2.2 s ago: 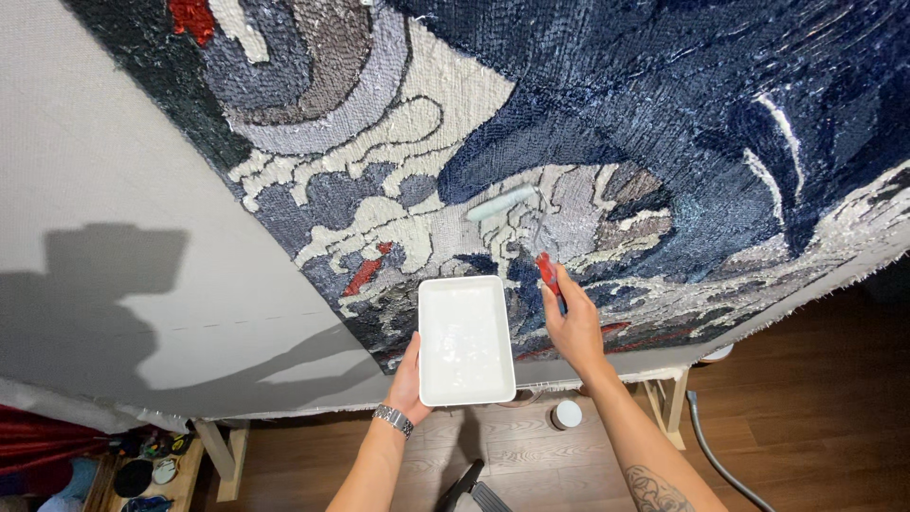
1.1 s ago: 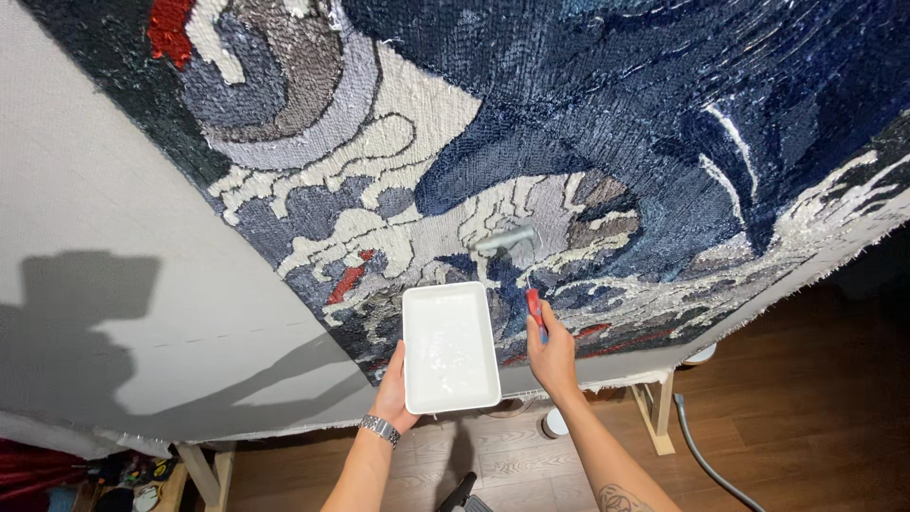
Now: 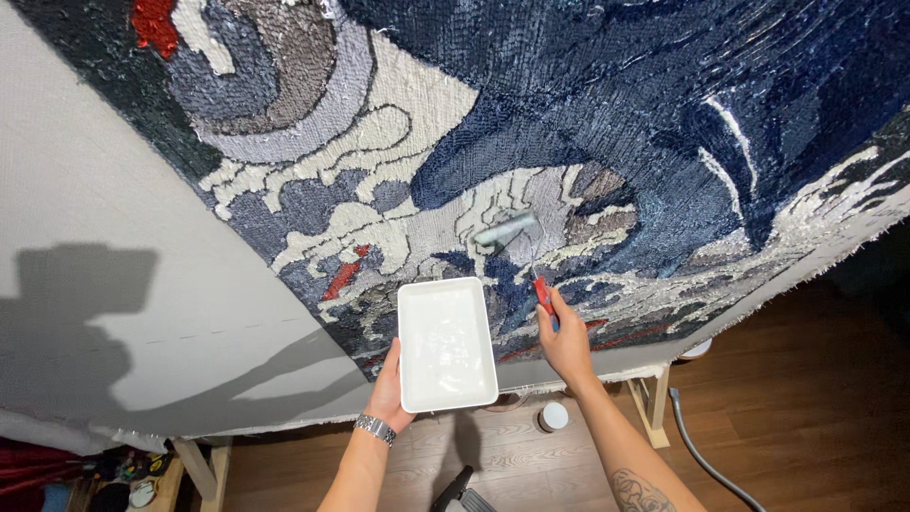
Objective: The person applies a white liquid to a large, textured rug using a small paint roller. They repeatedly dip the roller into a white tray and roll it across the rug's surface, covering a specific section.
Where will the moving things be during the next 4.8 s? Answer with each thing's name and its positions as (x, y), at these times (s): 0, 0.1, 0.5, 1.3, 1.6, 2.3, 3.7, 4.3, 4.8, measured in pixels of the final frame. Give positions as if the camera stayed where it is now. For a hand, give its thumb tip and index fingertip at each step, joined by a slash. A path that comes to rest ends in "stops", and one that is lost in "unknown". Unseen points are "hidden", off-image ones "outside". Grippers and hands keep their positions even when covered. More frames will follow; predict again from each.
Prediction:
white plastic tray: (446, 344) (449, 346) (476, 353) (495, 359) (512, 360) (499, 351) (519, 336) (531, 329) (521, 330)
small paint roller with red handle: (539, 280) (542, 283) (559, 298) (570, 340) (564, 343) (595, 340) (599, 319) (600, 259) (602, 275)
left hand: (399, 346)/(437, 344) (402, 346)/(440, 346) (433, 349)/(466, 350) (456, 344)/(490, 354) (471, 345)/(505, 355) (457, 339)/(491, 351) (477, 320)/(510, 331) (486, 315)/(516, 326) (482, 311)/(515, 325)
right hand: (542, 315)/(549, 294) (545, 318)/(556, 297) (568, 328)/(572, 313) (589, 357)/(592, 352) (589, 360)/(596, 363) (615, 358)/(619, 349) (615, 346)/(608, 330) (609, 296)/(603, 283) (607, 311)/(606, 296)

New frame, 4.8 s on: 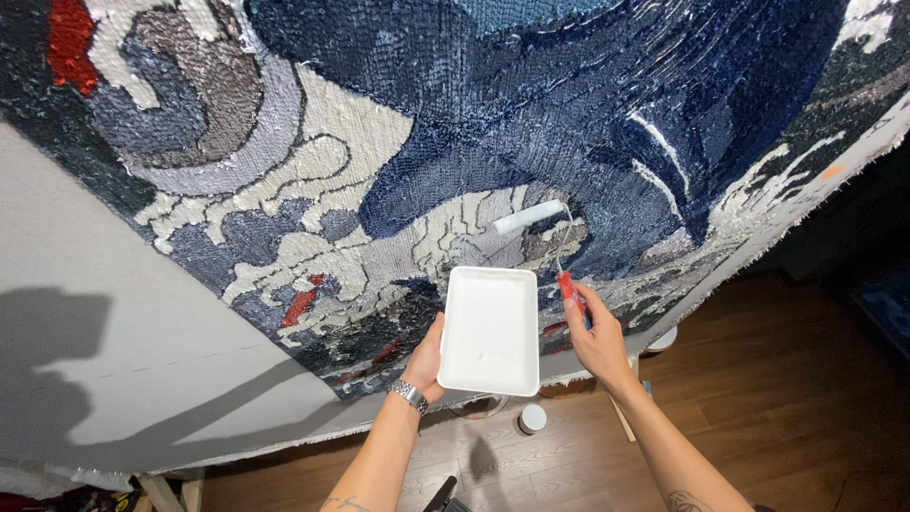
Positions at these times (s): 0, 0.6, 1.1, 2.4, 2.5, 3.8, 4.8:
white plastic tray: (489, 331) (492, 335) (485, 343) (487, 343) (488, 343) (472, 348) (458, 349)
small paint roller with red handle: (562, 273) (568, 286) (578, 300) (566, 250) (565, 242) (554, 254) (502, 237)
left hand: (450, 315)/(484, 327) (452, 321)/(483, 332) (446, 330)/(476, 341) (447, 332)/(478, 343) (447, 332)/(479, 343) (426, 337)/(465, 351) (413, 339)/(451, 350)
right hand: (568, 307)/(568, 292) (572, 319)/(573, 305) (584, 328)/(583, 319) (571, 285)/(575, 269) (569, 274)/(571, 257) (565, 286)/(562, 267) (524, 261)/(522, 240)

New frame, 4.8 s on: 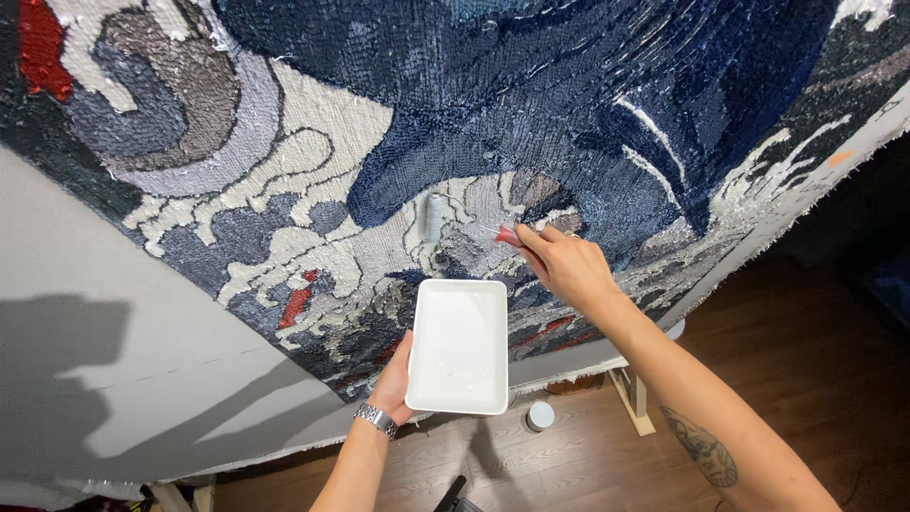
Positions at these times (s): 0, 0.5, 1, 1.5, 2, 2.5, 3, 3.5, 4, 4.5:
white plastic tray: (459, 347) (449, 350) (446, 344) (435, 348) stops
small paint roller with red handle: (499, 233) (535, 246) (527, 258) (502, 265) (491, 253) (490, 235) (511, 283) (523, 247) (537, 209) (558, 266)
left hand: (414, 338)/(452, 348) (404, 341)/(444, 349) (401, 337)/(441, 343) (388, 343)/(430, 348) (385, 344)/(427, 350) (382, 343)/(424, 348) (383, 348)/(423, 353) (379, 345)/(422, 350) (384, 344)/(424, 351) (387, 342)/(430, 350)
right hand: (522, 256)/(519, 235) (554, 274)/(550, 263) (540, 289)/(540, 268) (506, 299)/(516, 278) (495, 289)/(506, 269) (493, 273)/(501, 251) (514, 315)/(522, 298) (529, 284)/(535, 262) (535, 245)/(525, 236) (562, 299)/(570, 283)

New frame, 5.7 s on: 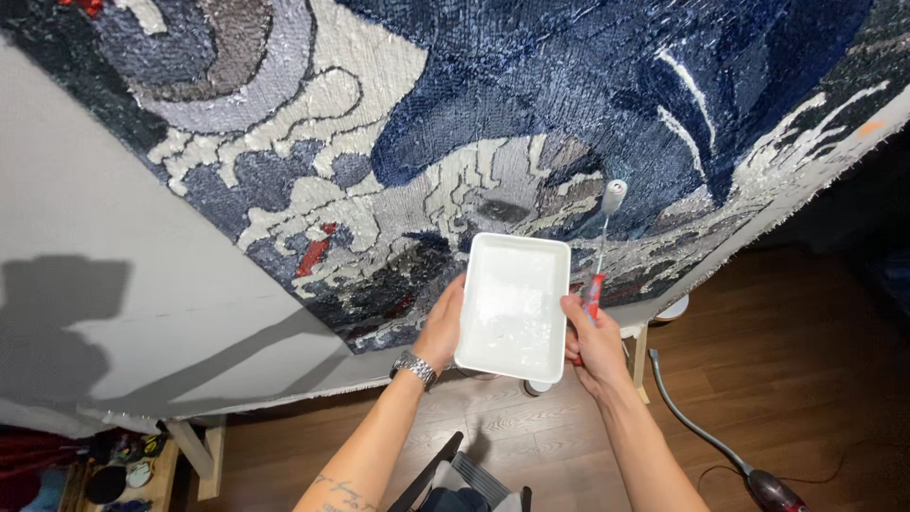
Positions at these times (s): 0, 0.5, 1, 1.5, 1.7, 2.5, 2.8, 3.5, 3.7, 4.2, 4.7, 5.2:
white plastic tray: (513, 307) (541, 301) (547, 296) (554, 285) (555, 288) (529, 289) (518, 281) (518, 284) (519, 285) (509, 284) stops
small paint roller with red handle: (597, 273) (627, 266) (643, 271) (647, 261) (644, 260) (599, 269) (558, 275) (556, 300) (557, 280) (549, 311) (543, 295) (559, 309)
left hand: (461, 293)/(466, 285) (490, 304)/(492, 264) (497, 295)/(500, 257) (503, 267)/(510, 244) (504, 261)/(517, 253) (472, 269)/(524, 265) (467, 260)/(521, 247) (465, 284)/(524, 262) (464, 267)/(514, 256) (454, 275)/(509, 264) (458, 266)/(516, 258) (447, 281)/(497, 260)
right hand: (567, 303)/(566, 316) (595, 300)/(594, 308) (609, 301)/(604, 307) (609, 301)/(611, 301) (607, 303)/(612, 300) (603, 326)/(613, 306) (572, 337)/(571, 294) (576, 360)/(562, 309) (576, 339)/(569, 303) (573, 362)/(559, 331) (564, 347)/(551, 314) (583, 371)/(564, 321)

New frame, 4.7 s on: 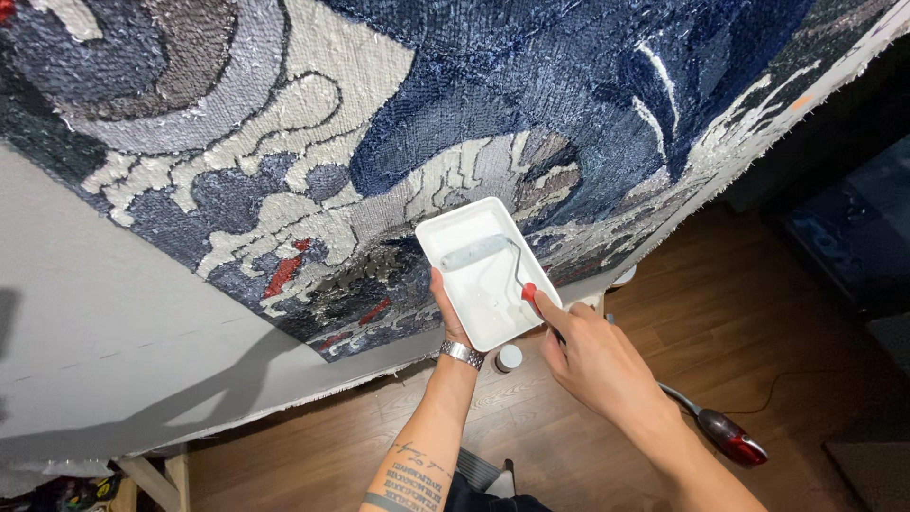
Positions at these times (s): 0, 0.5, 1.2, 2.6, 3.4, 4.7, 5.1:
white plastic tray: (486, 273) (481, 275) (496, 281) (486, 281) (484, 280) (461, 321) (470, 321)
small paint roller with red handle: (526, 289) (545, 302) (524, 284) (530, 296) (548, 301) (573, 229) (570, 213)
left hand: (434, 266)/(489, 251) (423, 281)/(470, 254) (438, 272)/(494, 253) (432, 284)/(497, 260) (426, 284)/(480, 260) (401, 314)/(451, 295) (410, 312)/(458, 292)
right hand: (553, 339)/(534, 306) (575, 360)/(550, 313) (545, 336)/(529, 299) (557, 348)/(534, 297) (581, 357)/(556, 308) (580, 264)/(586, 244) (576, 250)/(578, 230)

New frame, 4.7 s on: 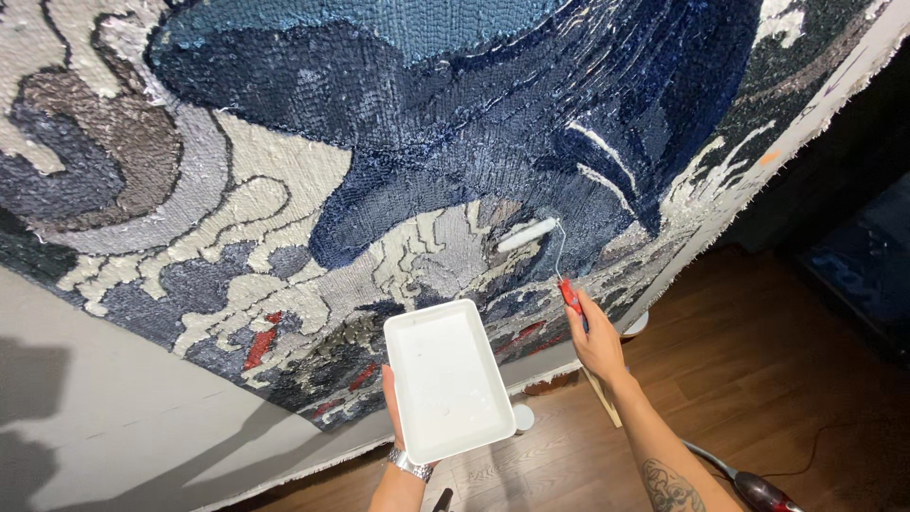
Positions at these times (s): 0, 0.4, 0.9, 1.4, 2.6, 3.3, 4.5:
small paint roller with red handle: (562, 280) (556, 264) (540, 265) (545, 253) (529, 257) stops
left hand: (385, 374)/(439, 352) (395, 372)/(446, 349) (393, 375)/(443, 352) (381, 378)/(429, 352) (382, 381)/(429, 359) (381, 381)/(429, 360) (374, 383)/(422, 360)
right hand: (570, 316)/(577, 294) (564, 302)/(567, 281) (542, 302)/(549, 284) (542, 287)/(534, 299) (536, 293)/(541, 272) (531, 291)/(531, 274) (532, 287)/(529, 275)

